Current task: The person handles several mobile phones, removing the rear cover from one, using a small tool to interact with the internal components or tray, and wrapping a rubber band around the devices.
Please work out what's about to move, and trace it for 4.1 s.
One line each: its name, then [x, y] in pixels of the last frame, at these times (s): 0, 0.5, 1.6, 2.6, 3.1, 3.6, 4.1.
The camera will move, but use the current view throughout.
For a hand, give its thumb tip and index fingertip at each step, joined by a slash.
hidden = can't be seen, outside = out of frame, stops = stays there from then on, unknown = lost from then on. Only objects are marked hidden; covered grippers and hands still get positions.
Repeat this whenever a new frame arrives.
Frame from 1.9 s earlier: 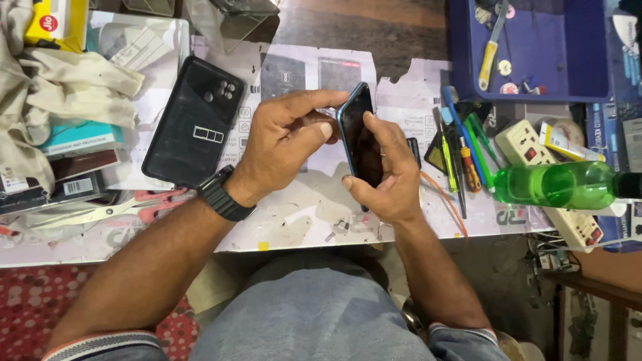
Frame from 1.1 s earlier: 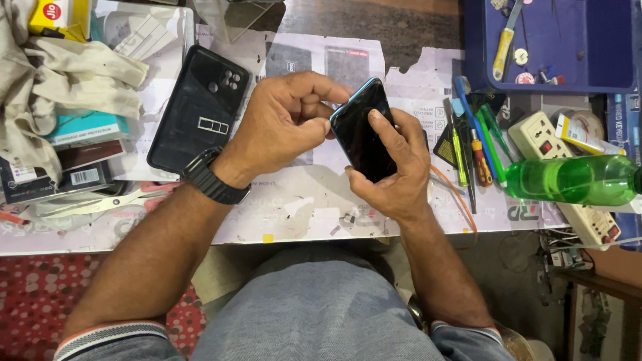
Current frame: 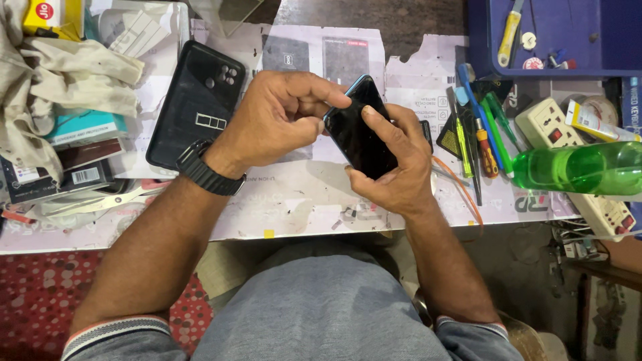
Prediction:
left hand: [317, 124]/[343, 102] [315, 123]/[340, 104] [315, 107]/[331, 95] [345, 146]/[359, 94] [323, 138]/[354, 87] [322, 139]/[358, 85] [320, 147]/[366, 93]
right hand: [352, 169]/[365, 110] [352, 170]/[364, 111] [343, 179]/[356, 113] [362, 162]/[377, 79] [343, 168]/[368, 98] [347, 160]/[365, 100] [349, 165]/[357, 115]

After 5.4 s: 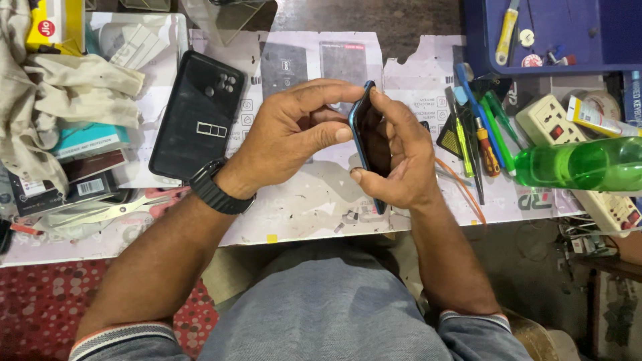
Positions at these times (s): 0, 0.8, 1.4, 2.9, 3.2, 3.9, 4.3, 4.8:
left hand: [346, 133]/[360, 93] [336, 140]/[357, 100] [337, 140]/[357, 98] [330, 138]/[351, 102] [329, 139]/[350, 103] [330, 143]/[351, 113] [330, 149]/[354, 121] [328, 149]/[351, 122]
right hand: [356, 174]/[376, 96] [354, 168]/[376, 99] [350, 162]/[376, 98] [346, 167]/[371, 98] [348, 168]/[371, 97] [348, 173]/[372, 105] [351, 172]/[374, 112] [351, 174]/[371, 113]

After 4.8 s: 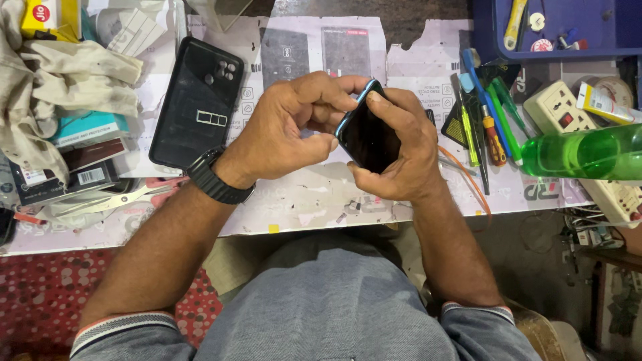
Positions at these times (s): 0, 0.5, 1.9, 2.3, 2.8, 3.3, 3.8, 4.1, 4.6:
blue smartphone: [368, 132] [366, 131] [361, 130] [359, 131] [359, 130] [361, 135] [362, 137] [361, 137] [356, 139]
left hand: [328, 138]/[351, 109] [325, 138]/[344, 112] [316, 133]/[338, 107] [314, 133]/[334, 108] [314, 130]/[336, 106] [318, 134]/[335, 110] [318, 138]/[351, 103] [314, 137]/[352, 107] [316, 127]/[353, 83]
right hand: [352, 163]/[372, 99] [351, 165]/[368, 99] [347, 166]/[362, 95] [348, 167]/[360, 95] [348, 165]/[360, 94] [348, 168]/[361, 101] [349, 169]/[362, 105] [348, 167]/[361, 104] [342, 176]/[360, 102]

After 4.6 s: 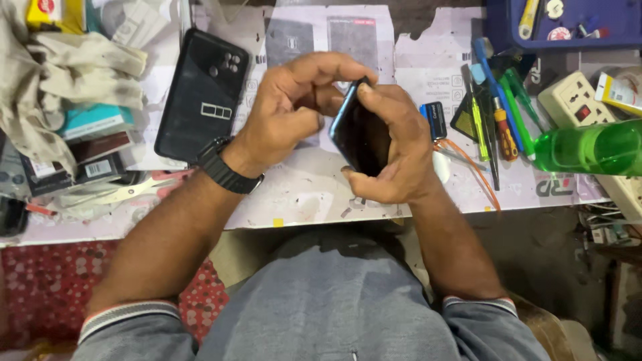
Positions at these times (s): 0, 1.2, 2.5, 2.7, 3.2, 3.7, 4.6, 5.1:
blue smartphone: [359, 133] [354, 116] [352, 114] [349, 113] [356, 104] stops
left hand: [318, 122]/[356, 75] [339, 116]/[353, 54] [309, 136]/[352, 74] [306, 132]/[354, 67] [306, 115]/[347, 69] [310, 114]/[348, 76] [313, 121]/[339, 84] [308, 119]/[339, 87]
right hand: [345, 171]/[363, 94] [344, 160]/[360, 71] [344, 154]/[361, 80] [343, 150]/[358, 77] [348, 139]/[369, 63] [350, 143]/[370, 66] [341, 149]/[363, 68] [341, 148]/[365, 68]

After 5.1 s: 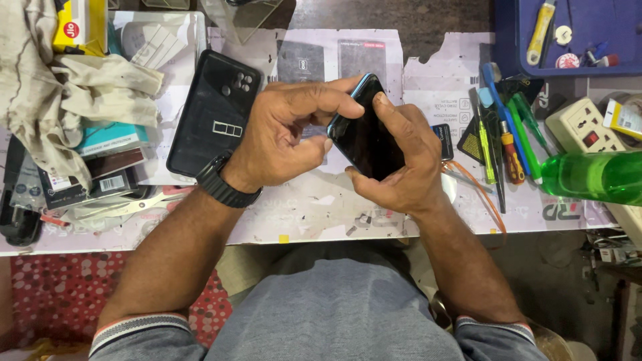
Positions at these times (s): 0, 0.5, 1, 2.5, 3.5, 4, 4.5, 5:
blue smartphone: [366, 133] [363, 134] [363, 134] [379, 118] [393, 122] [380, 142] [383, 145] [376, 135]
left hand: [320, 142]/[352, 114] [315, 141]/[350, 113] [315, 141]/[350, 113] [385, 175]/[376, 72] [378, 158]/[366, 84] [359, 138]/[385, 105] [370, 135]/[381, 110] [355, 111]/[379, 109]
right hand: [351, 169]/[379, 96] [352, 168]/[377, 96] [351, 170]/[378, 97] [415, 117]/[358, 131] [426, 116]/[371, 108] [407, 123]/[374, 126] [402, 124]/[386, 151] [394, 121]/[370, 137]

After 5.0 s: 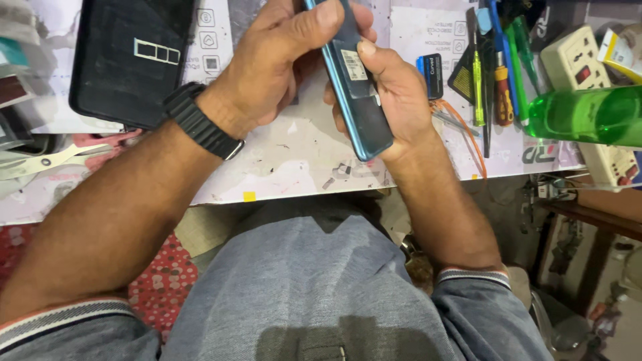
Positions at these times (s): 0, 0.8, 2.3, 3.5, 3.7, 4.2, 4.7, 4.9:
blue smartphone: [350, 60] [303, 65] [306, 57] [303, 82] [304, 87] [318, 89] [317, 50] [348, 64]
left hand: [327, 14]/[356, 20] outside/[339, 11] outside/[322, 10] [295, 20]/[338, 16] [295, 25]/[337, 21] [304, 26]/[383, 5] outside [321, 18]/outside
right hand: [370, 44]/[340, 66] [337, 68]/[303, 41] [341, 98]/[303, 49] [311, 153]/[300, 71] [312, 155]/[299, 74] [341, 101]/[323, 60] [296, 129]/[358, 7] [344, 130]/[338, 42]

